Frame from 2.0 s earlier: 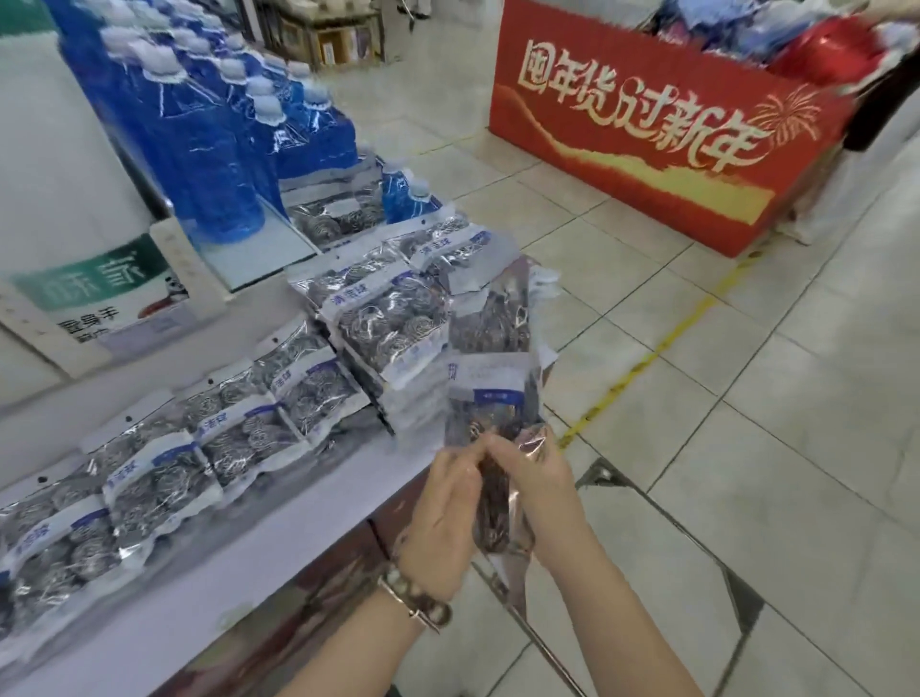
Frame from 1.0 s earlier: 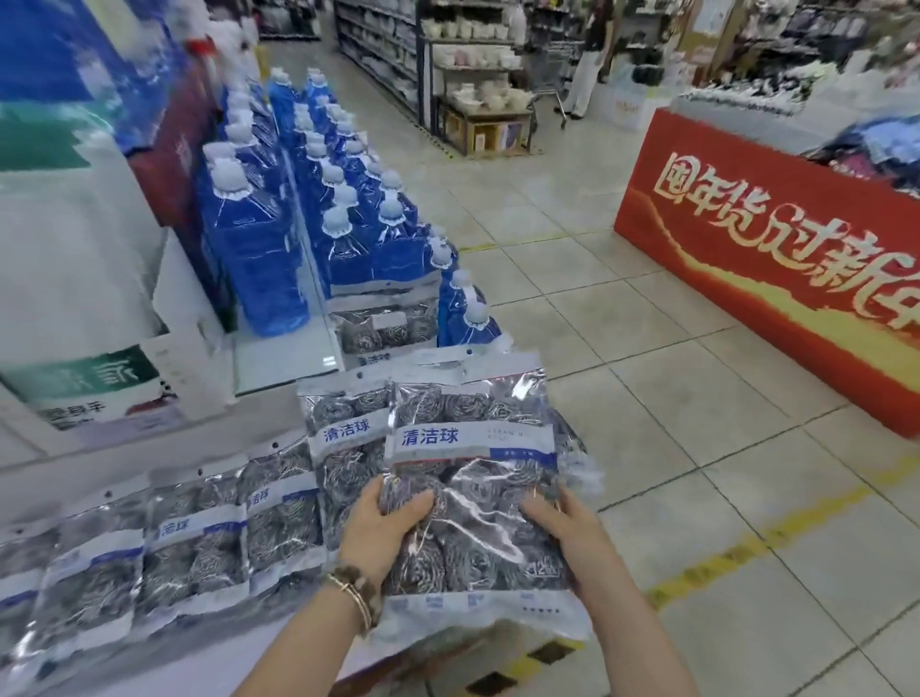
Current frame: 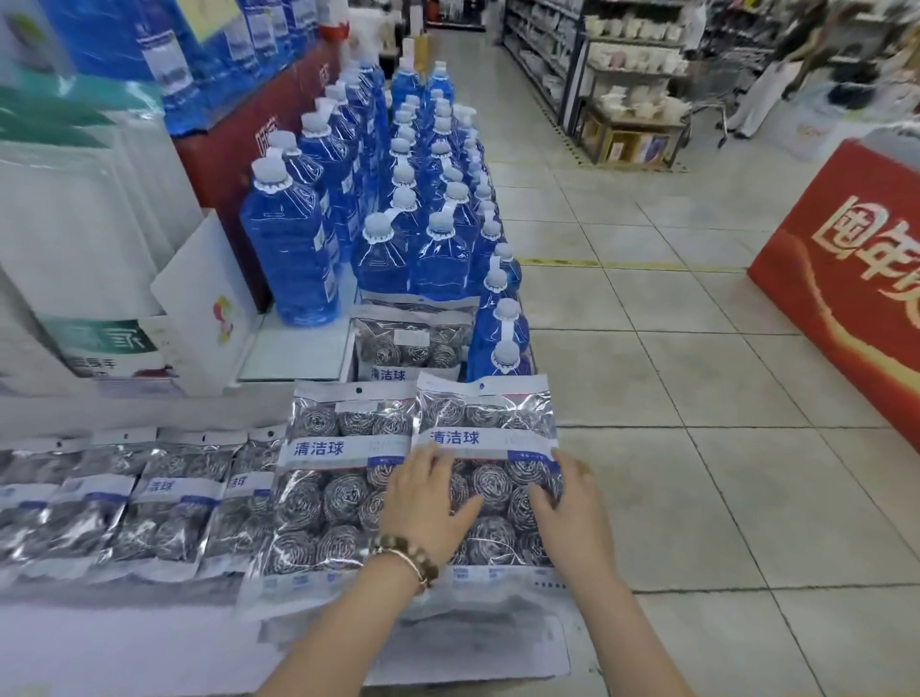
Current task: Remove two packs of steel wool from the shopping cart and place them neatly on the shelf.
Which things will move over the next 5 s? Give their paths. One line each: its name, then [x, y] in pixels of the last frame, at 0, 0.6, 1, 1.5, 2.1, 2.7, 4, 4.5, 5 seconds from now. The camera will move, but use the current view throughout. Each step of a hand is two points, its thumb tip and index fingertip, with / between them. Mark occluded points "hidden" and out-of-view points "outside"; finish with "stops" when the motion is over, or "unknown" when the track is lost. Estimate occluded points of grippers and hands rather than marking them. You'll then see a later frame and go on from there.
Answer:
large steel wool pack: [489, 481] [489, 474] [491, 473] [499, 460] stops
left hand: [485, 486]/[449, 434] [500, 497]/[483, 444] [433, 490]/[420, 446] [117, 676]/[104, 642] outside outside unknown
right hand: [531, 483]/[546, 448] [508, 478]/[521, 446] [471, 478]/[482, 437] [213, 585]/[207, 558] outside outside outside outside outside

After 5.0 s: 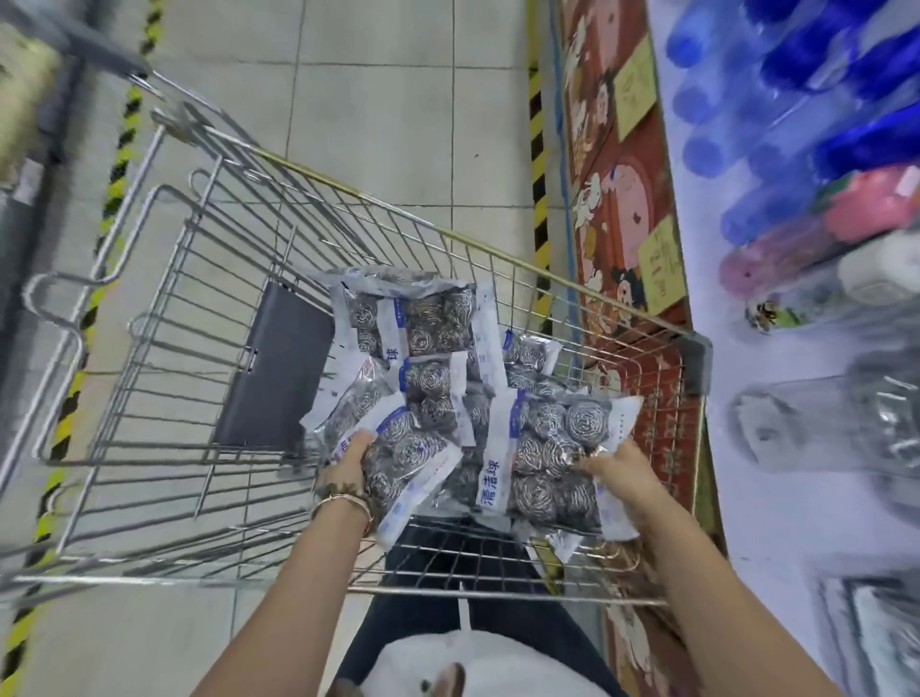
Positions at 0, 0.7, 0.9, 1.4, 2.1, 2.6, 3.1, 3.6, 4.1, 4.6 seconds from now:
small steel wool pack: [391, 453] [448, 374] [481, 377] [603, 483] outside outside outside outside outside outside
large steel wool pack: [546, 460] [652, 442] [681, 475] outside outside outside outside outside outside outside
left hand: [372, 415]/[338, 466] [475, 402]/[410, 386] [507, 405]/[452, 371] [678, 572]/[639, 510] outside outside outside outside outside outside
right hand: [578, 466]/[591, 452] [663, 498]/[674, 521] [666, 537]/[662, 540] outside outside outside outside outside outside outside

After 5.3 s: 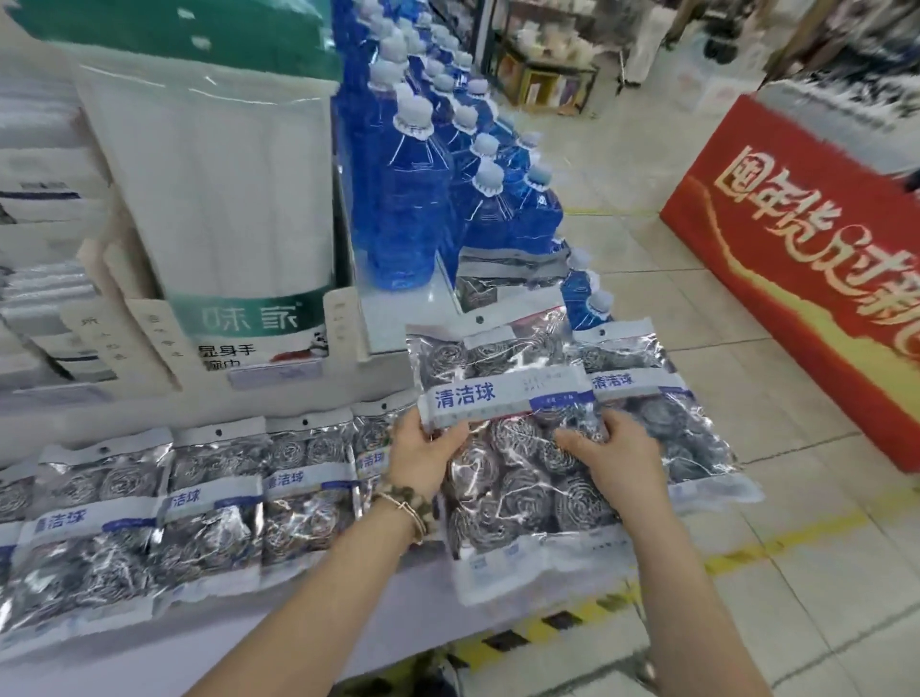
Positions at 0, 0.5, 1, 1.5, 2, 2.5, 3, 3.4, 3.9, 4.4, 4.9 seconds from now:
large steel wool pack: [515, 438] [538, 435] [547, 438] [545, 436] [545, 438] [562, 445] [541, 464] hidden hidden hidden hidden
left hand: [469, 424]/[450, 407] [495, 416]/[452, 399] [600, 445]/[572, 386] [599, 441]/[566, 384] [592, 436]/[560, 382] [520, 435]/[510, 417] outside outside unknown
right hand: [551, 425]/[585, 416] [567, 413]/[590, 392] [606, 401]/[617, 374] [604, 405]/[618, 374] [603, 405]/[614, 375] [548, 429]/[533, 403] [314, 676]/[287, 657] outside outside unknown

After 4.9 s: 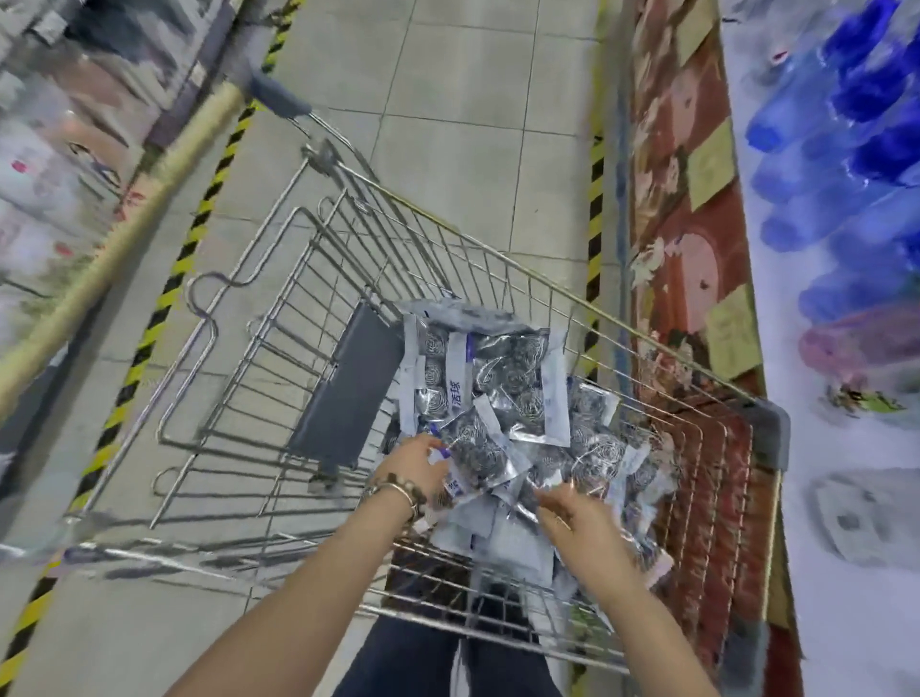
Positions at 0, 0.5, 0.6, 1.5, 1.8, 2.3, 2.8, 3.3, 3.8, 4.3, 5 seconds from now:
small steel wool pack: [471, 453] [467, 455] [468, 457] [500, 480] [540, 486] [557, 468] [614, 481] [694, 586] outside outside outside
small steel wool pack: [463, 316] [463, 316] [463, 316] [463, 316] [456, 314] [463, 331] [451, 385] [556, 443] outside outside outside
left hand: [442, 459]/[440, 440] [453, 463]/[423, 437] [451, 463]/[426, 442] [508, 416]/[515, 396] [461, 311]/[462, 322] [479, 322]/[484, 328] [446, 416]/[438, 388] [561, 450]/[546, 438] outside/[792, 633] outside outside
right hand: [536, 507]/[528, 491] [516, 495]/[512, 479] [517, 489]/[513, 475] [498, 491]/[516, 481] [542, 504]/[554, 504] [555, 484]/[572, 495] [607, 496]/[635, 498] [686, 602]/[762, 623] outside outside outside

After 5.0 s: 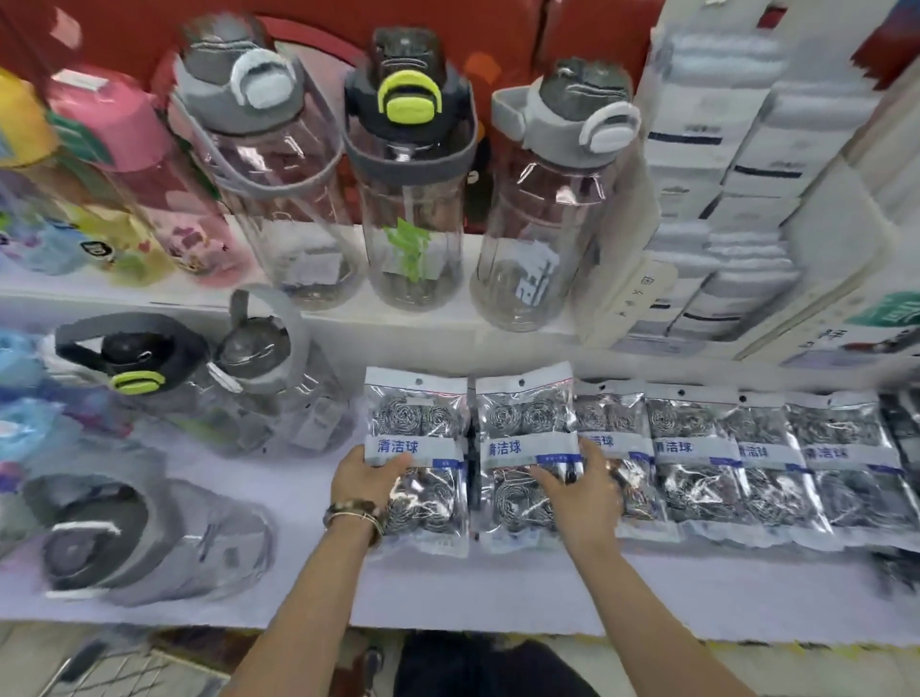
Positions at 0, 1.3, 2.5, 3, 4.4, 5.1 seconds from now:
left hand: [411, 451]/[388, 452] [472, 474]/[451, 420] [359, 641]/[327, 622] outside outside outside
right hand: [536, 467]/[585, 437] [510, 479]/[546, 427] [416, 553]/[397, 530] outside outside outside

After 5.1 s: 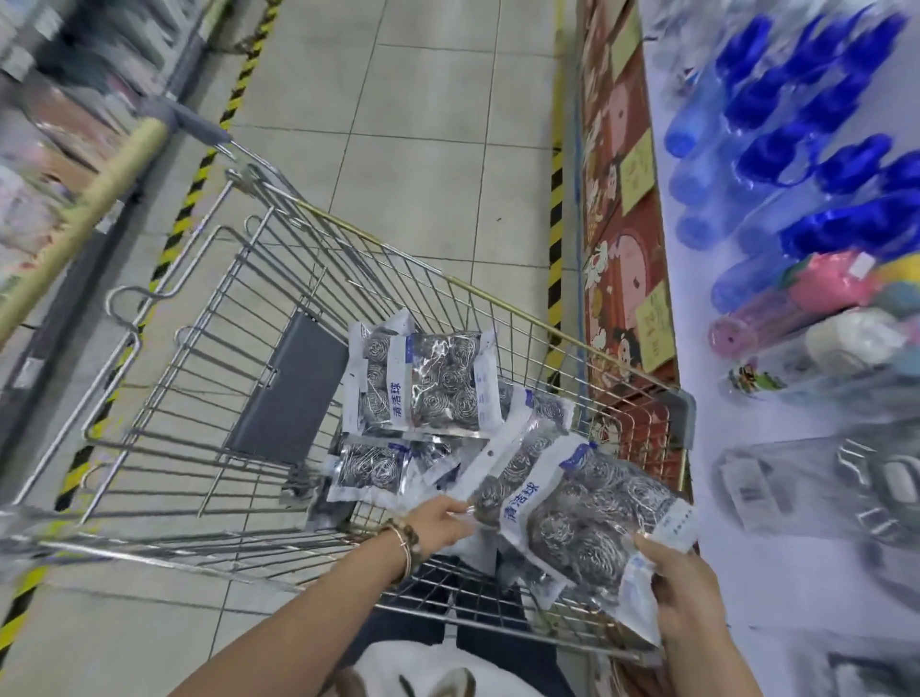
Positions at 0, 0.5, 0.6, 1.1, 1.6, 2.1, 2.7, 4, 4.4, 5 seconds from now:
large steel wool pack: [575, 517] [474, 434] [443, 430] [343, 456] [333, 458] [332, 459] [351, 424] outside outside hidden
large steel wool pack: [424, 381] [428, 380] [429, 380] [433, 379] [429, 391] [437, 397] [517, 416] outside outside hidden
left hand: [478, 522]/[471, 507] [450, 430]/[463, 437] [418, 418]/[432, 427] [314, 433]/[293, 459] [313, 457]/[304, 466] [314, 450]/[302, 455] [335, 404]/[328, 401] outside outside unknown
right hand: [618, 529]/[625, 531] [534, 483]/[535, 468] [499, 478]/[500, 461] [461, 399]/[474, 366] [424, 361]/[430, 351] [446, 387]/[459, 379] [519, 428]/[541, 452] outside unknown

